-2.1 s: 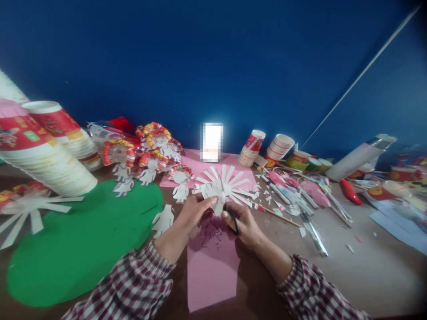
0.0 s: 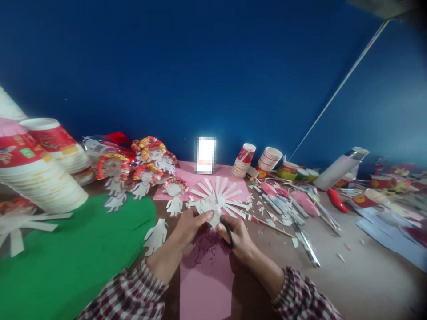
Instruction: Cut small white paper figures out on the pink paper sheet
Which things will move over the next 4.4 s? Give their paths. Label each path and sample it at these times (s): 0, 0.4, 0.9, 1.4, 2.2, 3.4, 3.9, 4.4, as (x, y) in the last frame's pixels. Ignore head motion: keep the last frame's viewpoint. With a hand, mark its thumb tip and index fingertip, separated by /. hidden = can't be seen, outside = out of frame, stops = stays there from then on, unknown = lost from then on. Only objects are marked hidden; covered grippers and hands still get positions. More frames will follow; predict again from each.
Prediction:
black-handled scissors: (223, 221) (223, 222) (222, 221) (223, 220) (223, 220) (223, 221) (224, 224) (229, 212)
left hand: (217, 210)/(213, 213) (218, 211)/(214, 213) (218, 211)/(214, 213) (219, 212)/(215, 214) (218, 214)/(212, 217) (217, 211)/(211, 217) (218, 211)/(209, 217) (212, 209)/(207, 203)
right hand: (213, 226)/(220, 233) (212, 227)/(221, 233) (212, 226)/(220, 234) (212, 226)/(222, 235) (212, 226)/(220, 233) (212, 225)/(219, 235) (209, 228)/(219, 237) (221, 215)/(218, 213)

